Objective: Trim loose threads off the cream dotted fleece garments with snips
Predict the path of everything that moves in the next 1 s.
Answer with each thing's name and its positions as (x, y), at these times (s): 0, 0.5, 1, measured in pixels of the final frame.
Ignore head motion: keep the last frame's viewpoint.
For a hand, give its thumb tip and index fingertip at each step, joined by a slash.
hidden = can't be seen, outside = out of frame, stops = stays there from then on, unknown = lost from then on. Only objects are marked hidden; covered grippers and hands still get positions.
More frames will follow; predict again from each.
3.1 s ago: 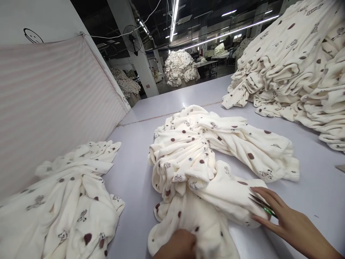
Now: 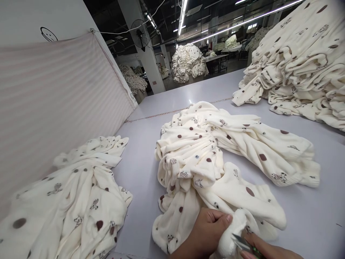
left hand: (234, 215)/(232, 235) (225, 209)/(230, 221) (193, 249)/(193, 247)

